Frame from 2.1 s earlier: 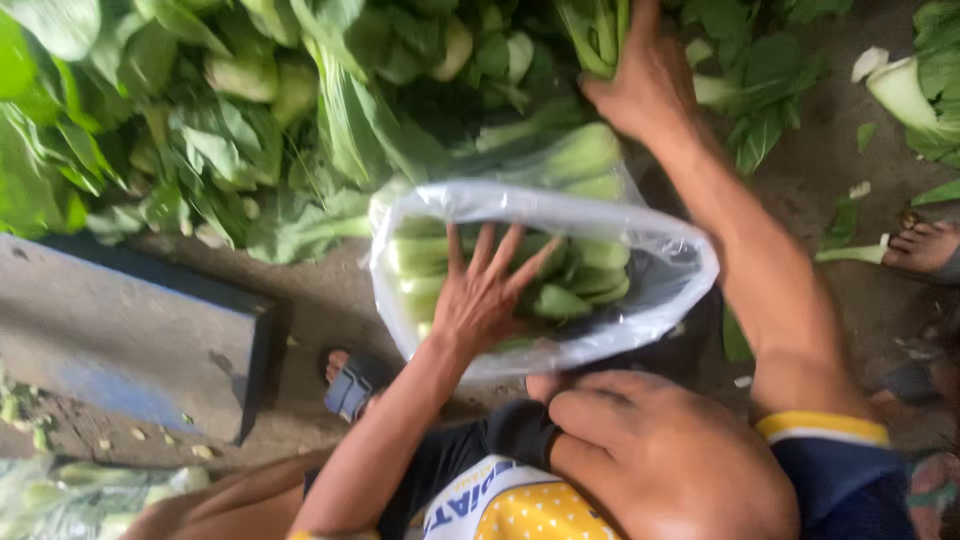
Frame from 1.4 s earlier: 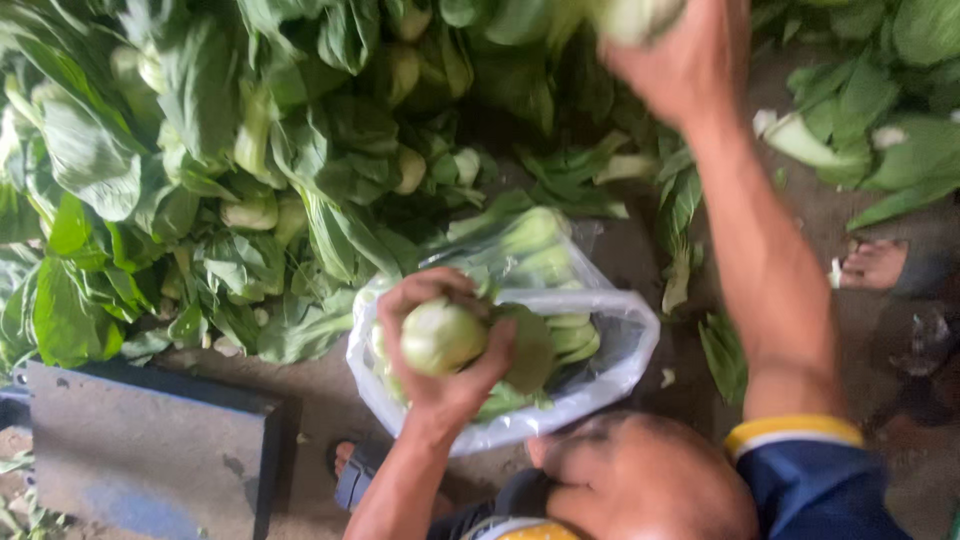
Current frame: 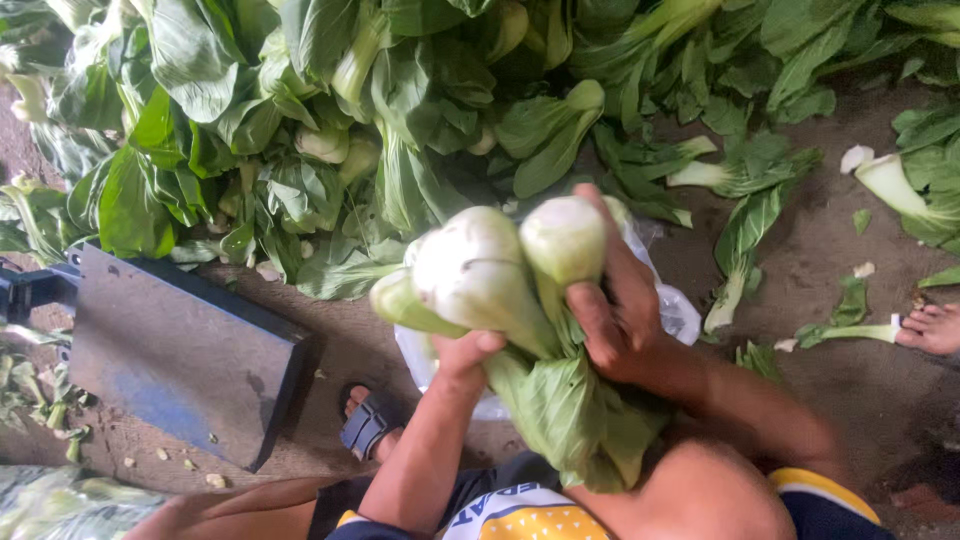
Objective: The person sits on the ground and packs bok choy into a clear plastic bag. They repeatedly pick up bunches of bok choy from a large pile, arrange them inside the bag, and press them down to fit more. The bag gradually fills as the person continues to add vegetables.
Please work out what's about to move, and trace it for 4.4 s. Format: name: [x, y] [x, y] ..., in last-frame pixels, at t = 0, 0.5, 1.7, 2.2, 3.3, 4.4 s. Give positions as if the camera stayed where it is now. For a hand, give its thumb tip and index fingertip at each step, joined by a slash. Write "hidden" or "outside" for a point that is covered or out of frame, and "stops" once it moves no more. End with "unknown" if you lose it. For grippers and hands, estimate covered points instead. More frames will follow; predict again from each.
clear plastic bag: [645, 300] [645, 300] [645, 300] [645, 300] [608, 340] [565, 299]
bok choy head: [411, 303] [370, 331] [327, 355] [360, 338] [376, 323] [452, 295]
bok choy head: [480, 282] [451, 300] [407, 321] [431, 303] [429, 297] hidden
bok choy head: [564, 255] [535, 274] [489, 275] [507, 272] [493, 313] [561, 301]
bok choy head: hidden hidden [557, 226] [536, 276] [549, 353] [606, 339]
left hand: [492, 341]/[467, 259] [453, 356]/[424, 251] [418, 360]/[426, 298] [444, 362]/[431, 290] [479, 408]/[480, 345] [586, 317]/[575, 252]
right hand: [580, 276]/[589, 197] [568, 304]/[576, 186] [589, 274]/[621, 177] [527, 325]/[586, 225] [653, 320]/[662, 305] [626, 265]/[634, 261]

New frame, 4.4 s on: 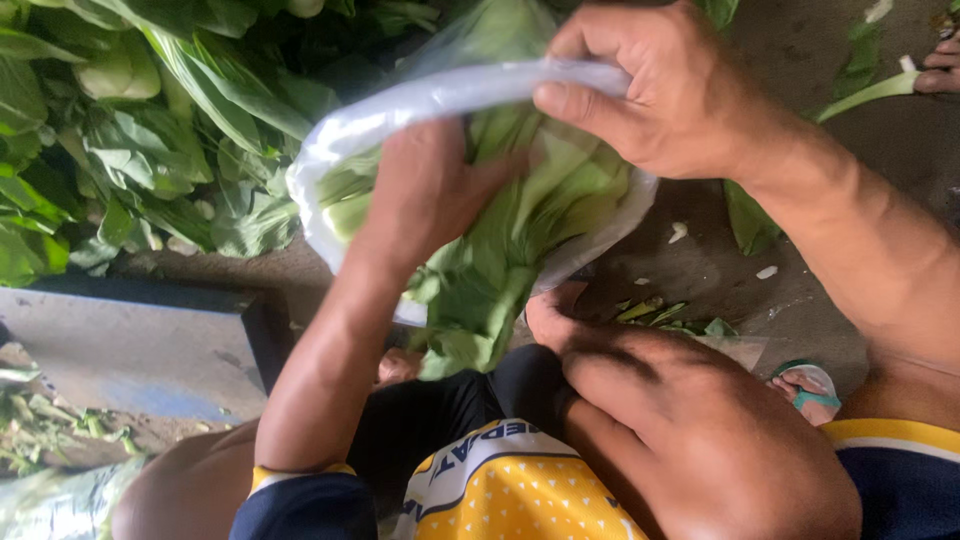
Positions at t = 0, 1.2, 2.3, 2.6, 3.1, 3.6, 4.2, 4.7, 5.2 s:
clear plastic bag: [480, 165] [428, 135] [490, 164] [472, 166] [481, 166] [462, 149] [370, 170] [427, 167] [411, 215]
bok choy head: [562, 195] [556, 183] [515, 149] [504, 166] [449, 161] hidden hidden hidden hidden
left hand: [531, 175]/[495, 90] [525, 109]/[529, 44] [571, 201]/[575, 167] [567, 222]/[573, 193] [591, 199]/[595, 148] [351, 240]/[313, 212] [236, 194]/[224, 183] [327, 281]/[313, 251] [233, 338]/[250, 317]
right hand: [542, 88]/[559, 76] [513, 51]/[540, 36] [634, 181]/[636, 158] [631, 208]/[621, 199] [634, 216]/[633, 218] [571, 89]/[588, 55] [404, 220]/[389, 144] [416, 192]/[401, 117] [640, 51]/[664, 64]

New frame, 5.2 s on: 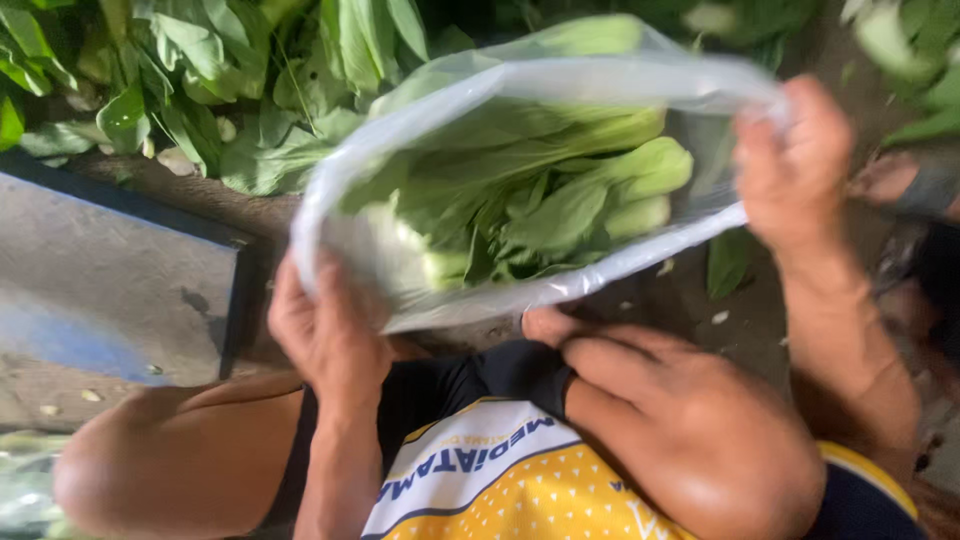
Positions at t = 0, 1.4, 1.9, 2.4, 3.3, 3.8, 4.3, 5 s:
clear plastic bag: [533, 180] [497, 223] stops
bok choy head: hidden [574, 88] [623, 7] [499, 70] [466, 81] [435, 76] [379, 110] [437, 179]
bok choy head: hidden hidden outside [580, 43] [524, 37] [492, 37] [435, 63] [474, 145]
bok choy head: hidden outside outside outside outside [581, 17] [523, 24] [537, 108]
bok choy head: hidden hidden hidden hidden hidden hidden outside [689, 27]
left hand: [329, 252]/[339, 239] [660, 106]/outside [730, 47]/outside [612, 98]/[589, 13] [588, 95]/[564, 35] [558, 96]/[534, 40] [521, 109]/[493, 48] [573, 187]/[552, 100]
right hand: [736, 107]/[741, 123] outside outside outside outside unknown

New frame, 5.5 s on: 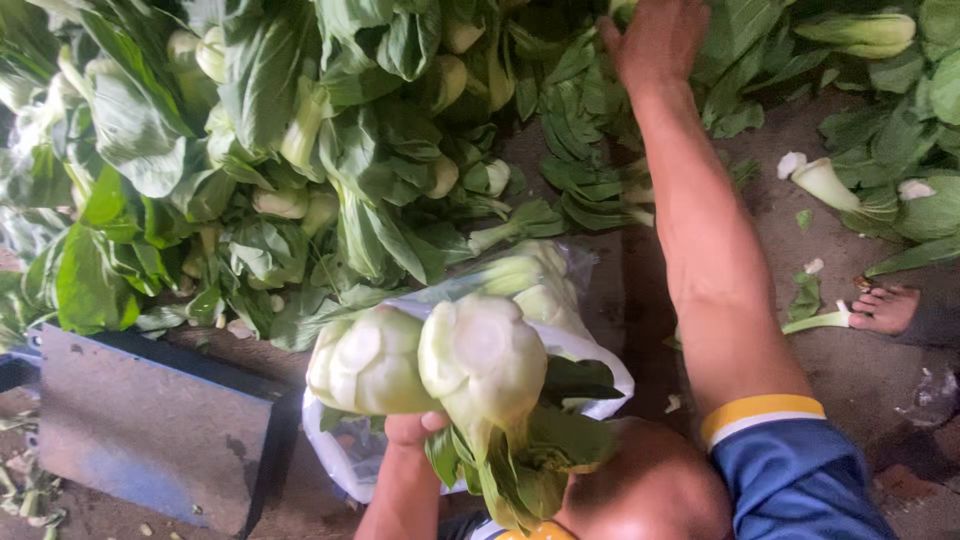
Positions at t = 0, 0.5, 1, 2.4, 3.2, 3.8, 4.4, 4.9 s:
clear plastic bag: [480, 368] [480, 368] [480, 368] [413, 376] [430, 361] [440, 353] [440, 362] [366, 400]
bok choy head: [330, 368] [293, 368] [362, 399] [400, 458] [400, 458] hidden hidden hidden
bok choy head: [353, 368] [312, 354] [355, 362] [376, 447] hidden hidden hidden hidden
bok choy head: [387, 360] [344, 338] [383, 320] [371, 423] hidden hidden hidden hidden
bok choy head: [485, 368] [439, 306] [447, 260] hidden hidden hidden hidden hidden
bok choy head: [618, 15] [711, 80] [455, 319] [348, 391] hidden hidden hidden hidden
left hand: [440, 391]/[443, 332] [418, 356]/[409, 302] [451, 365]/[441, 310] [352, 343]/[342, 326] unknown
right hand: [604, 10]/outside [715, 122]/[741, 49] [485, 479]/[539, 267] [381, 386]/[365, 319] [344, 407]/[335, 359] [433, 449]/[430, 436] [409, 442]/[399, 435] [384, 379]/[369, 347]

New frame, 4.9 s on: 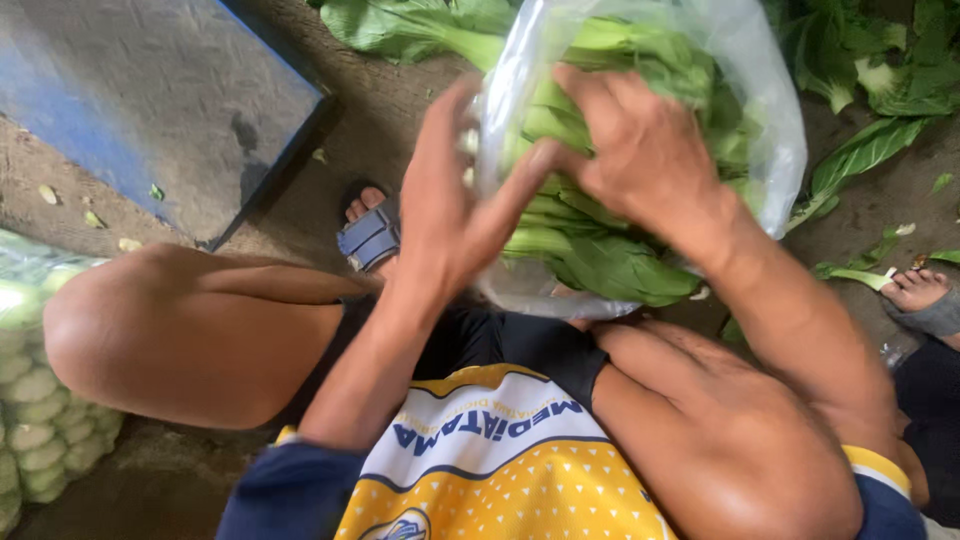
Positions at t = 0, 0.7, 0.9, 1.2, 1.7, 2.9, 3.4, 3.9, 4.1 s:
clear plastic bag: [638, 150] [679, 148] [700, 168] [683, 199] [878, 203] outside outside stops
left hand: [544, 149]/[483, 89] [546, 120]/[551, 89] [514, 135]/[510, 91] [491, 200]/[491, 165] [567, 205]/[571, 170] [787, 132]/[784, 49] outside outside unknown
right hand: [560, 145]/[568, 92] [524, 131]/[544, 54] [574, 170]/[606, 95] [790, 187]/[819, 167] [916, 254]/[943, 271] unknown

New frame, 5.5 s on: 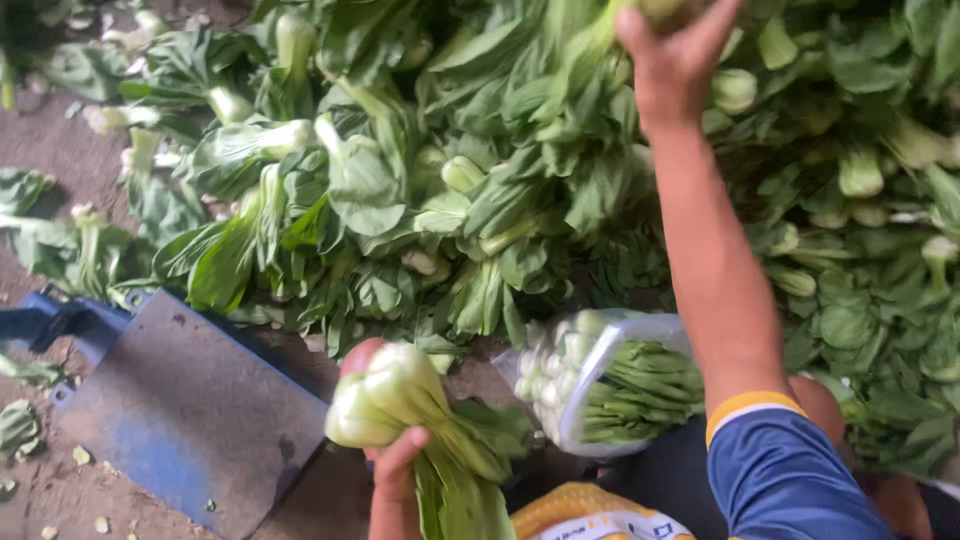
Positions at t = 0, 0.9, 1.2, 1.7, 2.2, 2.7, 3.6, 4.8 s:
clear plastic bag: [607, 382] [607, 382] [607, 382] [607, 382] [607, 382] [607, 382] [701, 393] [716, 403]
bok choy head: [360, 415] [383, 374] [341, 389] [348, 365] [445, 375] [474, 433] [565, 377] hidden
bok choy head: [408, 390] [422, 353] [371, 377] [384, 340] [492, 345] [507, 395] [601, 378] hidden
bok choy head: [630, 23] [457, 337] [401, 381] [454, 326] [553, 330] [556, 383] [638, 400] [668, 384]
bok choy head: hidden [668, 81] [665, 140] [662, 239] [658, 338] [664, 402] [722, 436] [711, 426]
left hand: [419, 432]/[391, 365] [443, 412]/[445, 356] [423, 426]/[420, 362] [442, 414]/[443, 347] [514, 399]/[513, 344] [580, 472]/[557, 425] [624, 455]/[610, 415] [666, 378]/[656, 356]
right hand: [639, 50]/outside [505, 345]/[496, 275] unknown

